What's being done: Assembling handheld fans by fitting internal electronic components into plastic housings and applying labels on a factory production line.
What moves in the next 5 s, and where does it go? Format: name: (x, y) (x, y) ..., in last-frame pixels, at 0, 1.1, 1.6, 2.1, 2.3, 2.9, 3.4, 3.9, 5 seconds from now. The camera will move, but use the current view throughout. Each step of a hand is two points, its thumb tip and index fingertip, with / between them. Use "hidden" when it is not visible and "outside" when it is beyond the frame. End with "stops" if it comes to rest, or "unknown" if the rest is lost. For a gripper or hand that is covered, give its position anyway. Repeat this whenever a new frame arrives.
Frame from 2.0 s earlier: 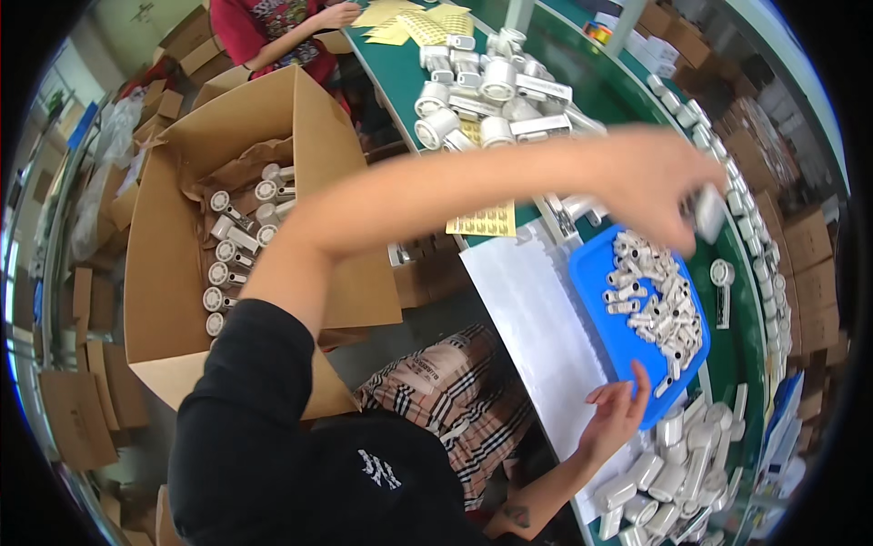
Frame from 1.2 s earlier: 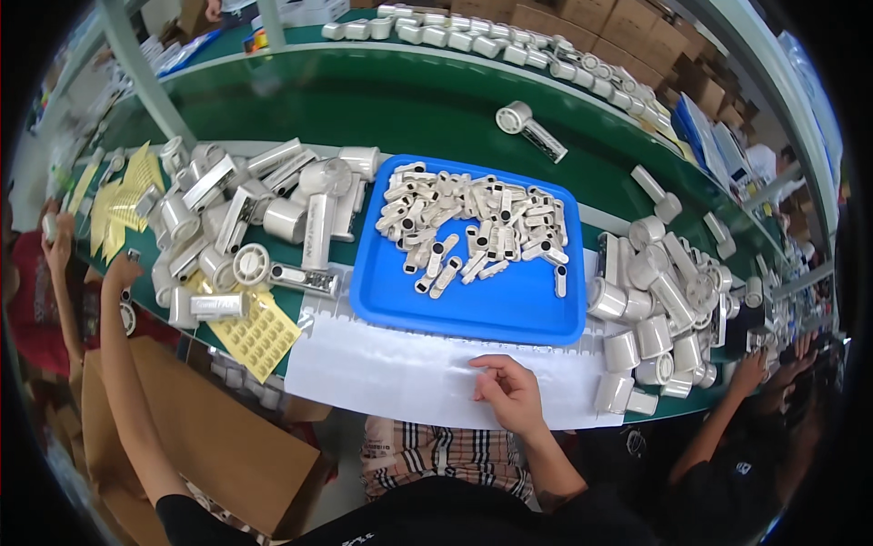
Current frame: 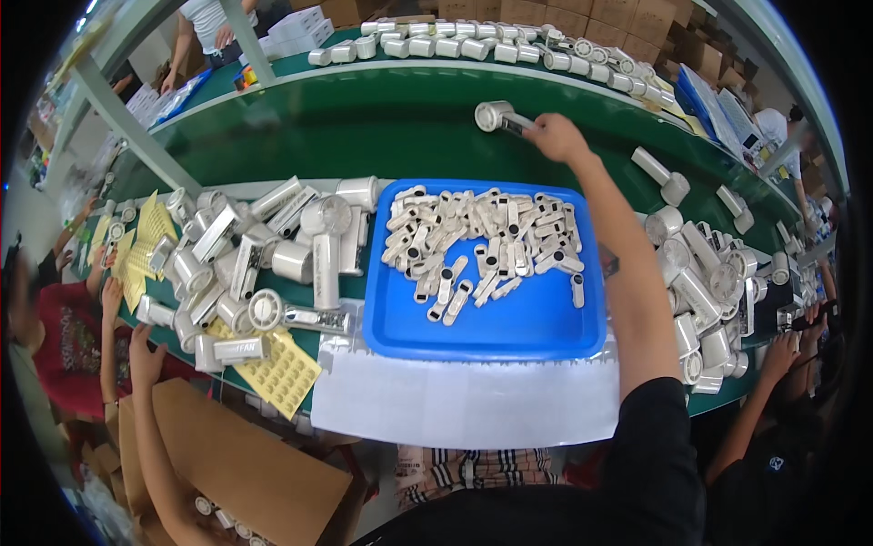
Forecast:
white handheld fan: (507, 120) (421, 391) (426, 388) (411, 381) (410, 381) (423, 367) (426, 371) (427, 372) (437, 380)
small white cover plate with black button: hidden hidden (455, 357) (449, 370) (450, 371) (464, 364) (468, 366) (469, 366) (447, 380)
left hand: (158, 347)/(147, 323) (402, 419)/(403, 379) (412, 422)/(397, 375) (401, 412)/(373, 378) (393, 413)/(385, 371) (411, 401)/(391, 355) (413, 403)/(387, 362) (414, 406)/(384, 370) (432, 399)/(429, 373)
right hand: (526, 135)/(538, 130) (456, 288)/(450, 281) (455, 368)/(451, 336) (445, 380)/(454, 359) (443, 381)/(455, 360) (461, 370)/(470, 348) (467, 369)/(475, 350) (467, 369)/(476, 350) (459, 388)/(454, 374)

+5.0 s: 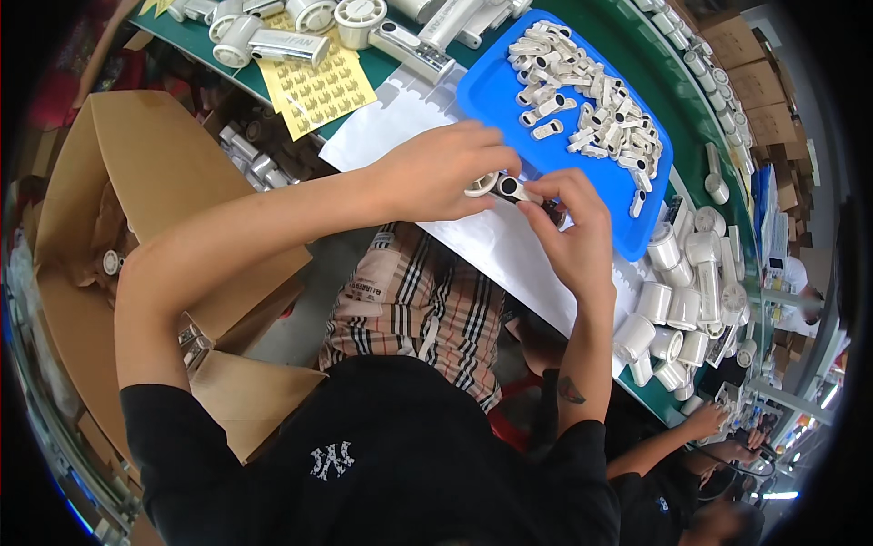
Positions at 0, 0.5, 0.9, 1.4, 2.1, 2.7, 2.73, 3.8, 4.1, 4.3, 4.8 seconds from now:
white handheld fan: (502, 188) (495, 184) (488, 230) (503, 218) (352, 20) (316, 37) (314, 39) (330, 95) (335, 102) (341, 113) (390, 154)
left hand: (488, 204)/(510, 172) (482, 196)/(507, 172) (469, 237)/(484, 213) (491, 231)/(487, 200) (381, 11)/outside (327, 50)/(331, 30) (327, 51)/(331, 30) (333, 103)/(352, 78) (337, 114)/(361, 85) (345, 129)/(372, 97) (406, 184)/(432, 140)
right hand: (524, 208)/(533, 189) (529, 202)/(532, 194) (489, 256)/(507, 202) (493, 241)/(504, 202) (413, 104)/(418, 90) (383, 111)/(383, 98) (383, 110)/(383, 97) (712, 489)/(709, 529) (701, 476)/(717, 504) (718, 478)/(732, 508) (653, 312)/(688, 316)

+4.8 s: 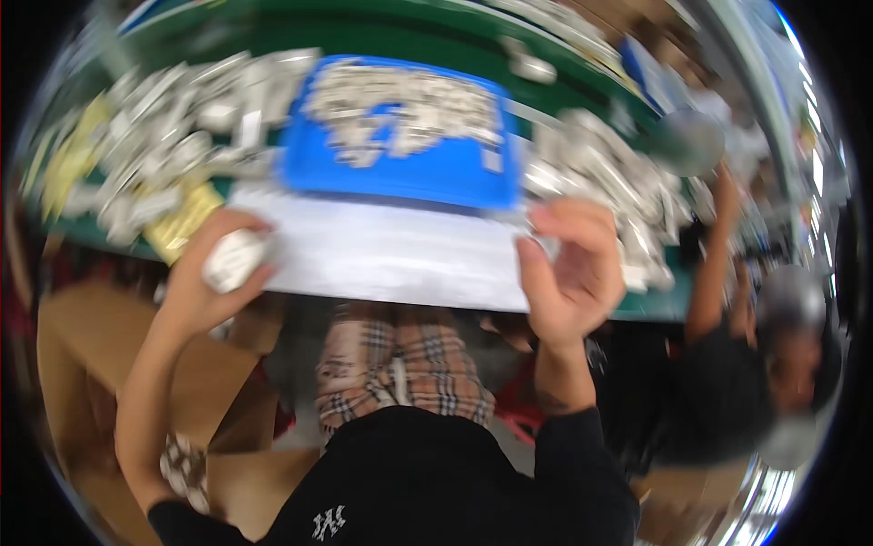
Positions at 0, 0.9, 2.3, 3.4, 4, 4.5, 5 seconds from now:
white handheld fan: (239, 257) (320, 252) (324, 251) (323, 252) (318, 256) (277, 262) (219, 257)
gray label sticker: hidden (294, 251) (290, 253) (288, 253) (278, 259) (285, 260) (224, 259)
left hand: (266, 270)/(259, 228) (299, 277)/(299, 231) (301, 273)/(299, 231) (299, 275)/(299, 230) (296, 275)/(296, 232) (280, 272)/(290, 233) (245, 267)/(250, 237)
right hand: (512, 240)/(539, 219) (301, 256)/(302, 191) (297, 259)/(291, 192) (297, 257)/(293, 195) (293, 261)/(279, 197) (285, 216)/(269, 207) (257, 266)/(234, 239)

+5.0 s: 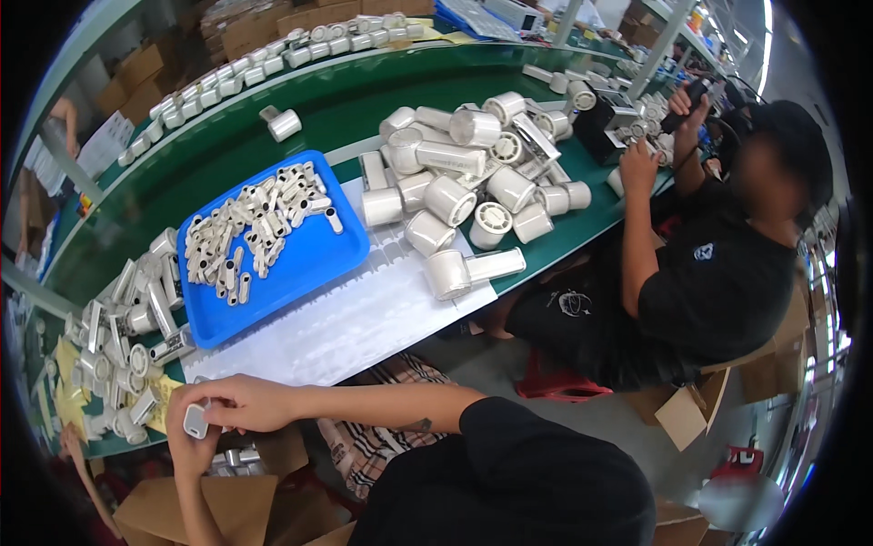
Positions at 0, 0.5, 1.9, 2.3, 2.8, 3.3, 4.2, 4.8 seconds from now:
white handheld fan: (196, 418) (119, 410) (97, 423) hidden hidden hidden hidden hidden
white handheld fan: (281, 123) (281, 123) (281, 123) (281, 123) (281, 123) (245, 120) (270, 342) (298, 336)
left hand: (213, 416)/(202, 396) (116, 387)/(101, 378) (75, 394)/(74, 403) (167, 242)/(157, 239) (232, 159)/(215, 138) (228, 146)/(218, 127) (248, 398)/(226, 324) (287, 376)/(265, 320)
right hand: (208, 416)/(189, 406) (281, 375)/(261, 359) (289, 395)/(277, 391) (336, 355)/(324, 351) (333, 336)/(328, 334) (332, 331)/(324, 330) (316, 363)/(296, 326) (343, 341)/(327, 312)

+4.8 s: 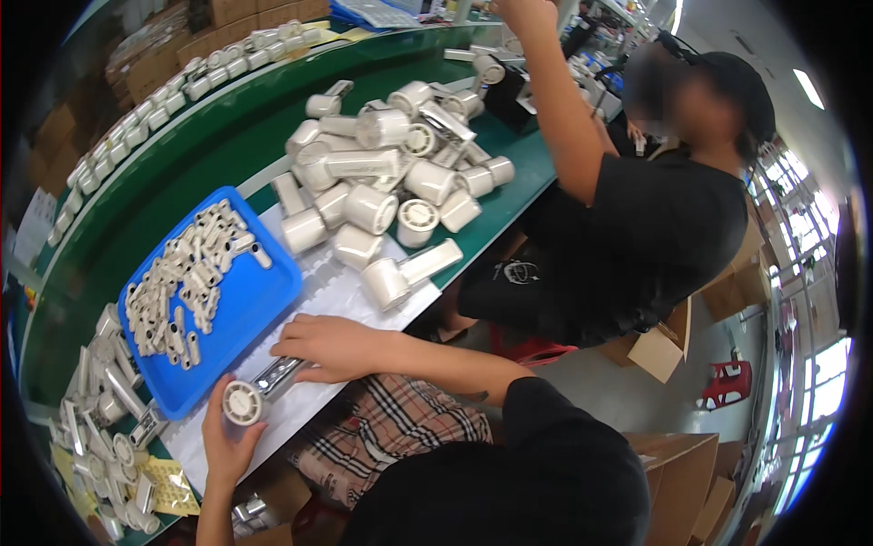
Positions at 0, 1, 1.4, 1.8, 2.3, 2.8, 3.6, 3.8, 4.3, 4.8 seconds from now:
white handheld fan: (261, 389) (243, 388) (247, 387) (246, 384) (246, 383) (258, 387) (253, 392) (243, 398) (261, 419) (268, 407)
small white cover plate with black button: (259, 254) (259, 254) (248, 266) (236, 278) (254, 368) (257, 381) (260, 396) (261, 400) (263, 408) hidden
left hand: (264, 427)/(226, 379) (247, 420)/(216, 385) (252, 421)/(220, 385) (252, 417)/(222, 382) (263, 400)/(231, 368) (269, 400)/(246, 379) (263, 398)/(244, 381) (253, 405)/(235, 390) (253, 428)/(241, 417) (265, 424)/(245, 394)
right hand: (304, 379)/(280, 355) (280, 383)/(252, 364) (265, 254)/(261, 239) (248, 277)/(233, 263) (275, 365)/(252, 353) (277, 373)/(256, 369) (276, 378)/(257, 378) (274, 387)/(252, 381) (272, 416)/(254, 390) (288, 422)/(260, 388)

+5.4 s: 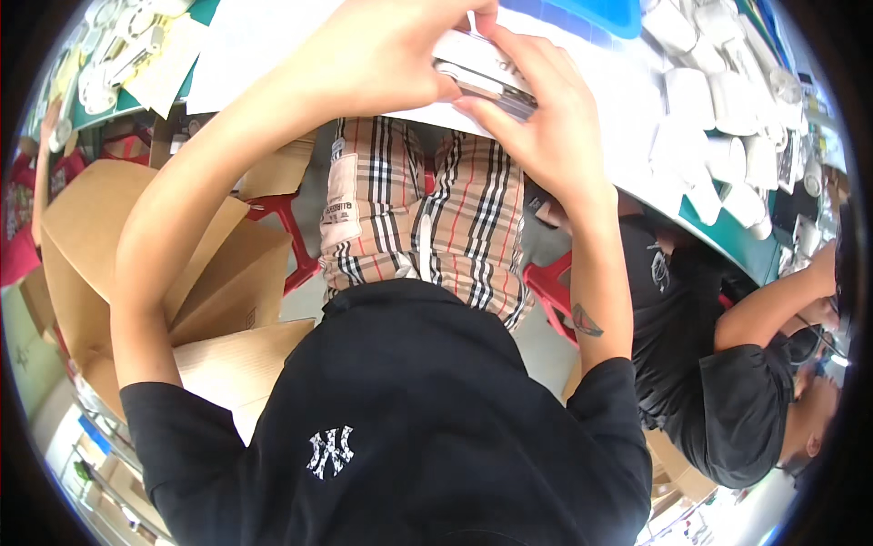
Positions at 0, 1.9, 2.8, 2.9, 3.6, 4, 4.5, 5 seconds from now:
white handheld fan: (471, 71) hidden (331, 33) (330, 33) (314, 42) outside (444, 21) (465, 51)
white backing sheet with gray labels: (450, 89) (450, 89) (471, 88) (472, 87) (460, 55) stops
right hand: (470, 101)/(482, 33) (364, 36)/(368, 14) (524, 182)/(540, 108) (525, 182)/(543, 109) (651, 169)/(707, 138) (559, 62)/(558, 39) (554, 63)/(553, 48) (630, 73)/(658, 65)

